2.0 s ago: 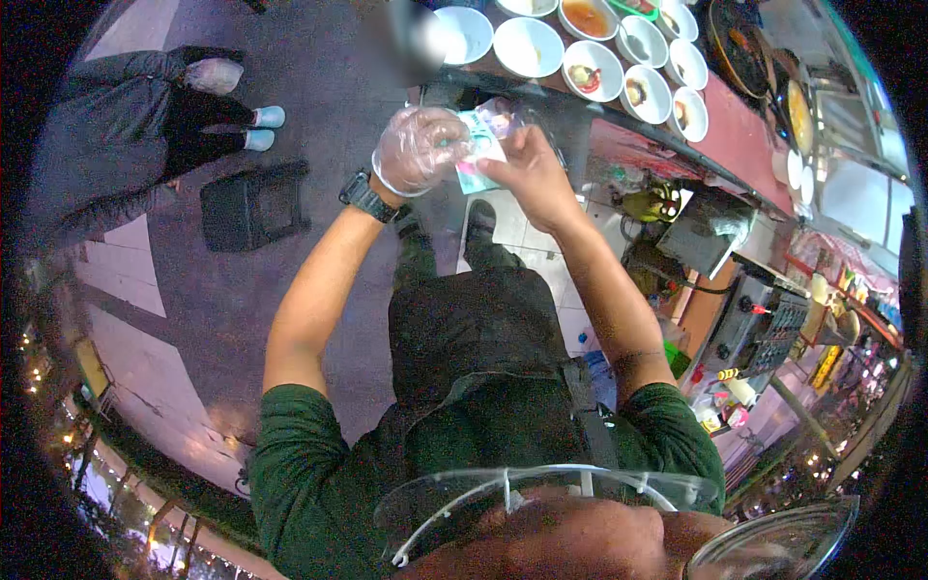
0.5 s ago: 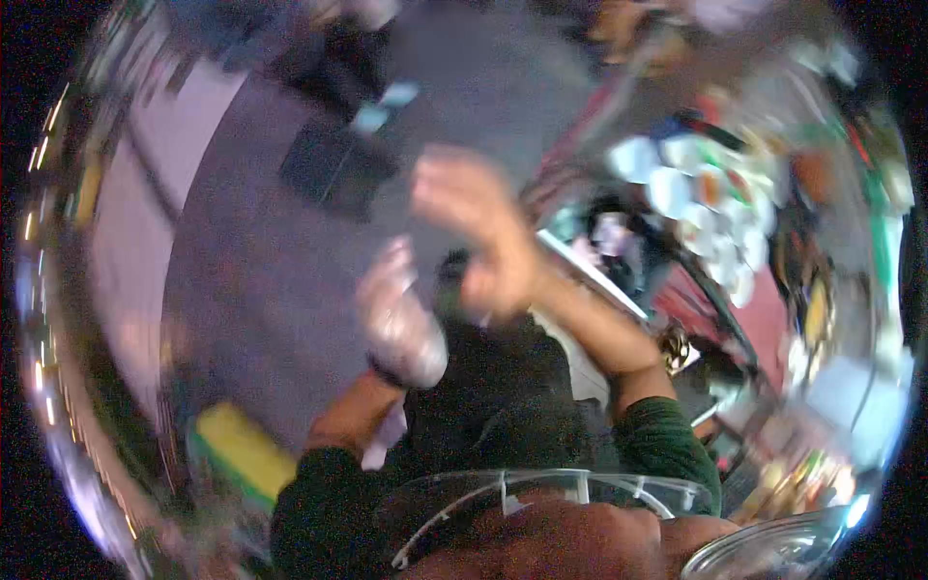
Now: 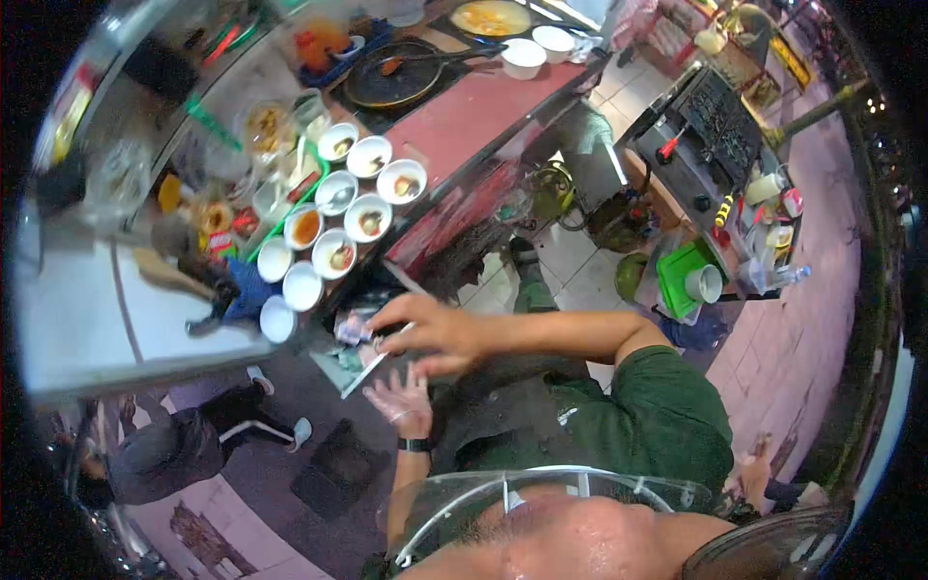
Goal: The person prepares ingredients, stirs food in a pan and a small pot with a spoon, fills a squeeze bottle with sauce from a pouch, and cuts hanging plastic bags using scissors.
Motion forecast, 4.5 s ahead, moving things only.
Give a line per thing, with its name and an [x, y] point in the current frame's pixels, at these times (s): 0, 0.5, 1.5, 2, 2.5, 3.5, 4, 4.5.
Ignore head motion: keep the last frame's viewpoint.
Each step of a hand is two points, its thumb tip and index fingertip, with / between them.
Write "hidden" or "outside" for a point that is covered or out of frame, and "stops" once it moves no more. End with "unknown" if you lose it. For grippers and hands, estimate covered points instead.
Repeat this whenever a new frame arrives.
cash drawer: [374, 362] [352, 314] stops
plastic bag of orange seasoning: [213, 217] [213, 217] [211, 214] [334, 123] [468, 31] outside outside outside
small seasoning spoon: hidden hidden hidden hidden [498, 11] outside outside outside
left hand: [361, 392]/[370, 361] [402, 271]/[398, 269] [407, 244]/[411, 230] [302, 170]/[342, 114] [428, 35]/[461, 22] outside outside outside
right hand: [422, 375]/[385, 346] [560, 63]/[541, 43] [206, 218]/[203, 211] [325, 98]/[317, 98] [506, 10]/[500, 9] outside outside outside

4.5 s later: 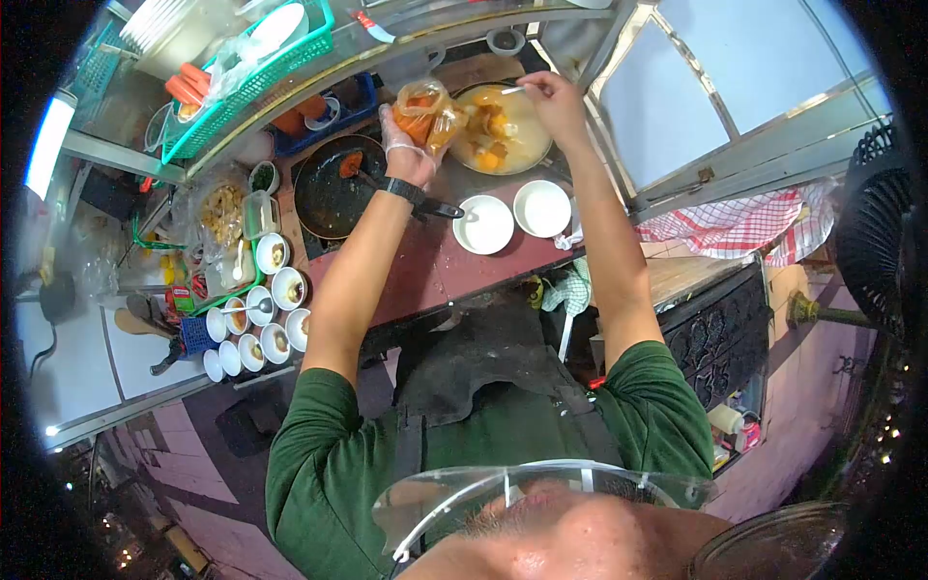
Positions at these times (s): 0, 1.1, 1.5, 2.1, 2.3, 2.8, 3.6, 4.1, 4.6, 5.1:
plastic bag of orange seasoning: [426, 117] [452, 118] [435, 127] [276, 269] [197, 275] [169, 271] stops
small seasoning spoon: [512, 90] [489, 85] hidden hidden hidden hidden hidden hidden hidden hidden
clear tub of white seasoning: [233, 267] [233, 267] [233, 267] [233, 267] [233, 267] [233, 267] [244, 262] [431, 166] [470, 133] [473, 130]
white plastic spoon: [239, 261] [239, 261] [239, 261] hidden hidden hidden hidden [431, 162] [491, 124] [490, 123]
left hand: [383, 107]/[425, 96] [406, 106]/[442, 95] [392, 116]/[433, 102] [242, 255]/[270, 242] [178, 292]/[196, 269] [202, 348]/[216, 337] [251, 295]/[213, 254] [445, 196]/[411, 150] [490, 159]/[468, 115] [494, 152]/[471, 112]
right hand: [526, 88]/[524, 85] [507, 82]/[503, 78] [536, 94]/[532, 91] [272, 270]/[248, 273] [186, 282]/[179, 280] [175, 275]/[171, 270] [222, 253]/[219, 233] [442, 147]/[449, 137] [494, 117]/[499, 114] [499, 116]/[503, 112]

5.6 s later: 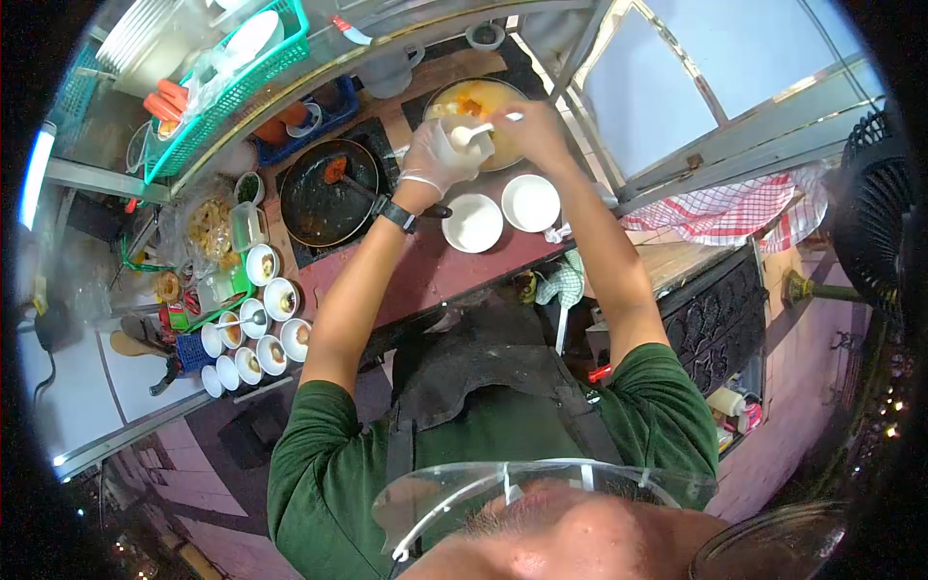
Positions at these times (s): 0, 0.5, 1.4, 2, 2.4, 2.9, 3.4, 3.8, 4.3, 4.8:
clear tub of white seasoning: [463, 144] [456, 147] [462, 141] [424, 149] [258, 250] [227, 283] stops
white plastic spoon: [477, 130] [504, 126] [485, 142] [471, 96] [324, 192] [238, 276] stops
orange sauce squeeze bottle: [294, 115] [294, 115] [294, 115] [294, 115] [294, 115] [362, 96] [463, 83] [538, 59] [569, 147] [574, 150]
red sauce squeeze bottle: [271, 130] [271, 130] [271, 130] [271, 130] [271, 130] [271, 130] [300, 138] [331, 147] [453, 72] [471, 29]
left hand: [476, 172]/[466, 127] [475, 176]/[451, 128] [482, 167]/[457, 122] [437, 180]/[414, 141] [258, 292]/[214, 265] [216, 303]/[206, 296] [245, 98]/[259, 85] [319, 144]/[318, 131] [491, 89]/[459, 61] [534, 57]/[490, 19]
right hand: [495, 120]/[504, 116] [514, 123]/[520, 121] [489, 133]/[497, 126] [475, 100]/[482, 94] [229, 259]/[234, 250] [241, 143]/[244, 128] [406, 104]/[420, 76] [502, 69]/[516, 55] [532, 160]/[565, 133] [537, 174]/[572, 139]

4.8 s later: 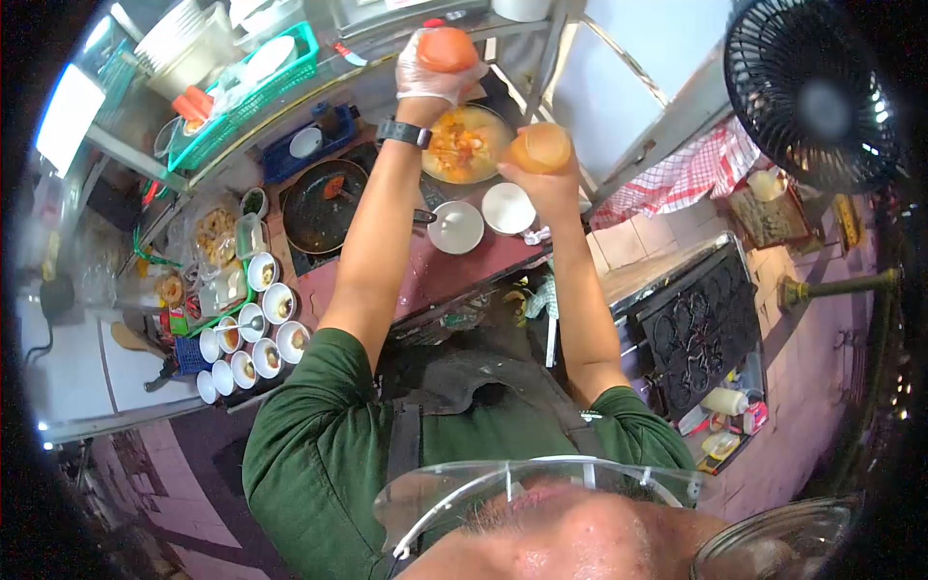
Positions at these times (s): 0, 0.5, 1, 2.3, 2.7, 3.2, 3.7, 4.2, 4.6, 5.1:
orange sauce squeeze bottle: [539, 149] [511, 110] [492, 104] [497, 114] [349, 294] [371, 347] [414, 313] [425, 299] [427, 292] [330, 307]
blue nozzle cap: hidden hidden [466, 125] hidden [347, 241] [371, 299] [410, 263] [422, 252] [426, 239] [319, 274]
red sauce squeeze bottle: [445, 52] [418, 120] hidden [272, 151] stops
small white bowl: hidden hidden hidden [294, 376] [248, 364] [203, 50] outside hidden hidden hidden
left hand: [493, 67]/[457, 40] [447, 127]/[413, 103] [249, 137]/[260, 128] [302, 398]/[301, 395] [258, 394]/[260, 390] [212, 73]/[215, 65] outside outside outside [361, 320]/[355, 296]
right hand: [503, 164]/[530, 131] [477, 113]/[496, 98] [455, 117]/[473, 93] [461, 121]/[483, 100] [340, 307]/[322, 299] [372, 363]/[352, 359] [417, 331]/[396, 322] [430, 313]/[407, 306] [433, 315]/[410, 312] [365, 358]/[348, 357]

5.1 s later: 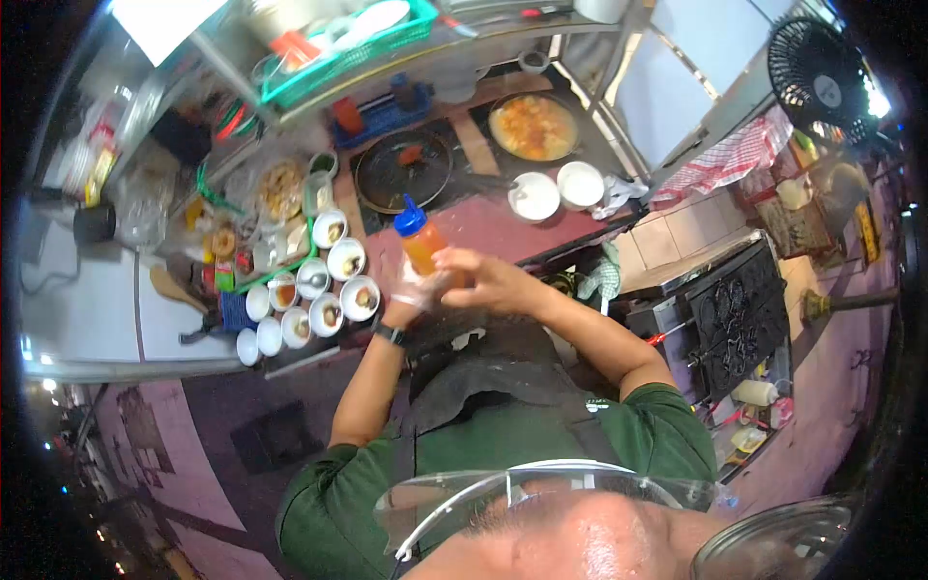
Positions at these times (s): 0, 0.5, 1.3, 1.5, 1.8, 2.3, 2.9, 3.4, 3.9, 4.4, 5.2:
orange sauce squeeze bottle: [423, 249] [458, 280] [446, 291] [436, 293] [400, 337] [415, 257] stops
blue nozzle cap: [410, 220] [468, 259] [463, 265] [452, 262] [455, 266] [457, 249] stops
wooden cooking spoon: [423, 161] [423, 161] [423, 161] [423, 161] [423, 161] [425, 161] [527, 127] [526, 136] [557, 127] [550, 131] [557, 139]
left hand: [453, 265]/[443, 246] [467, 275]/[447, 255] [449, 318]/[430, 284] [439, 318]/[415, 282] [374, 334]/[434, 309] [440, 263]/[401, 244] [591, 253]/[585, 244] [630, 162]/[632, 156] [625, 154]/[627, 150] [632, 158]/[628, 154] [466, 74]/[459, 66]
right hand: [461, 297]/[451, 289] [440, 271]/[458, 243] [475, 276]/[457, 252] [463, 283]/[444, 254] [460, 275]/[438, 266] [455, 189]/[448, 172] [565, 123]/[558, 120] [571, 124]/[566, 123] [595, 117]/[591, 116] [602, 128]/[595, 126] [598, 135]/[595, 135]

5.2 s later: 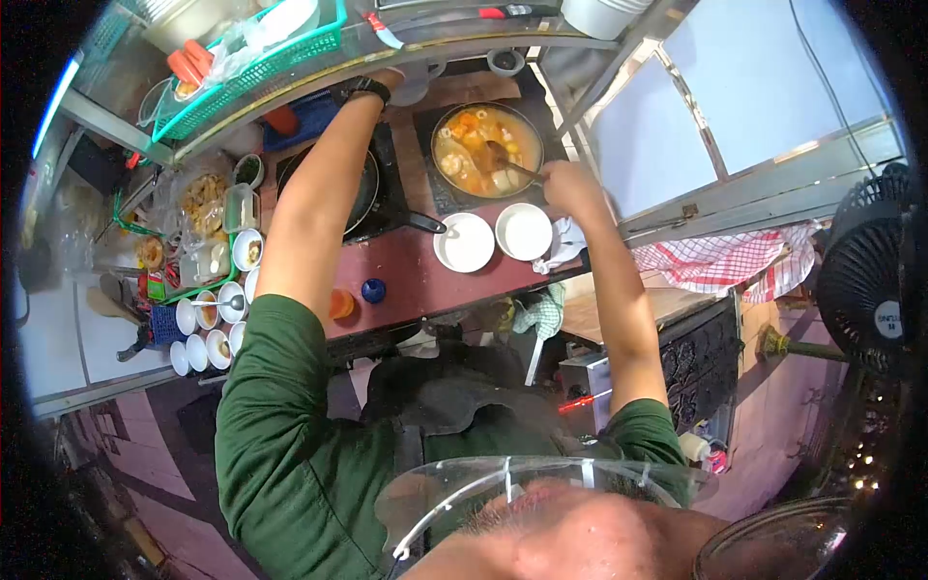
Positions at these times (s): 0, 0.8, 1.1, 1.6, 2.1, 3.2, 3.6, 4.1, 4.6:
wooden cooking spoon: [512, 164] [512, 162] [519, 163] [501, 151] [502, 136] [504, 135] [498, 153] [515, 155] [515, 125]
left hand: [413, 76]/[407, 64] [437, 68]/[421, 58] [443, 132]/[431, 121] [419, 295]/[415, 279] [422, 338]/[422, 327] [433, 350]/[433, 341] [433, 347]/[433, 337] [440, 345]/[443, 334] [440, 351]/[442, 340]
right hand: [557, 177]/[554, 174] [558, 182]/[556, 181] [561, 182]/[562, 180] [533, 169]/[540, 168] [527, 144]/[528, 143] [538, 135]/[536, 137] [525, 165]/[524, 162] [555, 169]/[556, 163] [551, 151]/[545, 139]

